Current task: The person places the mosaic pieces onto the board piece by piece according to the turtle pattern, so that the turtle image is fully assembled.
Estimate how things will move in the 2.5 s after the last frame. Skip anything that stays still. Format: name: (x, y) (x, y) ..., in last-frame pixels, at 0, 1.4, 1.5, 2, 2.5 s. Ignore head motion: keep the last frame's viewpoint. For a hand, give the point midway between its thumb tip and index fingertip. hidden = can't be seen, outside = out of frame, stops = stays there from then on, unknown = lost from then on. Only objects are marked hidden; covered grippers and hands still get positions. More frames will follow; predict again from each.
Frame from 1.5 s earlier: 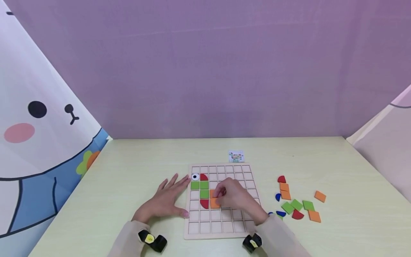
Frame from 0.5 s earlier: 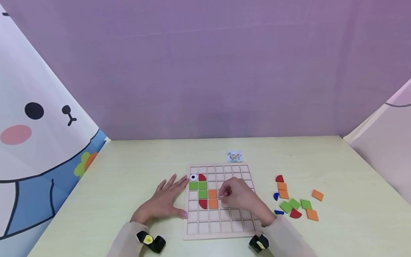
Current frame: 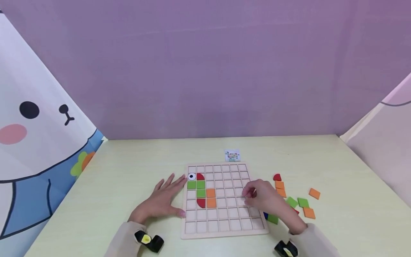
blue semicircle tile: hidden (273, 196) (272, 197) (264, 198) (242, 198)

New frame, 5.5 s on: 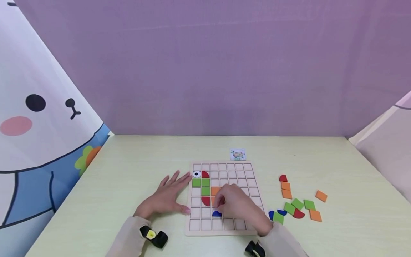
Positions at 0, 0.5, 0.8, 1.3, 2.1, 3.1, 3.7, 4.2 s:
red quarter-circle tile: (299, 214) (299, 214) (299, 214) (299, 214) (295, 214) (277, 207) (271, 197) (252, 185)
right hand: (215, 211) (249, 200) (266, 196) (284, 202) (293, 216) (276, 210) (268, 199) (249, 188)

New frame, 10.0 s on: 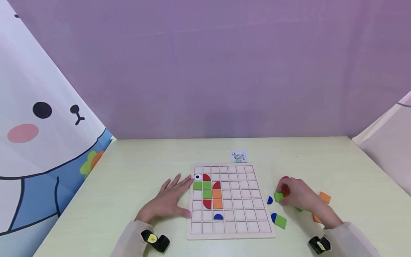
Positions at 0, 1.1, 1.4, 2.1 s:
green square tile: (279, 196) (267, 190) (259, 187) (241, 184)
right hand: (277, 200) (267, 191) (259, 188) (241, 182)

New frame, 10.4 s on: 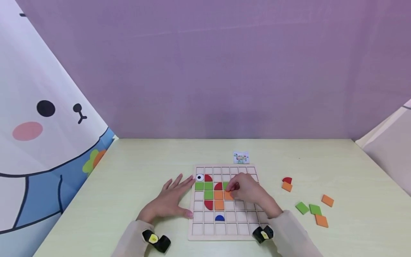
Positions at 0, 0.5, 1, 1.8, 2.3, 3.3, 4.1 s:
right hand: (227, 194) (227, 195) (230, 195) (256, 195) (274, 192) (289, 188) (289, 184)

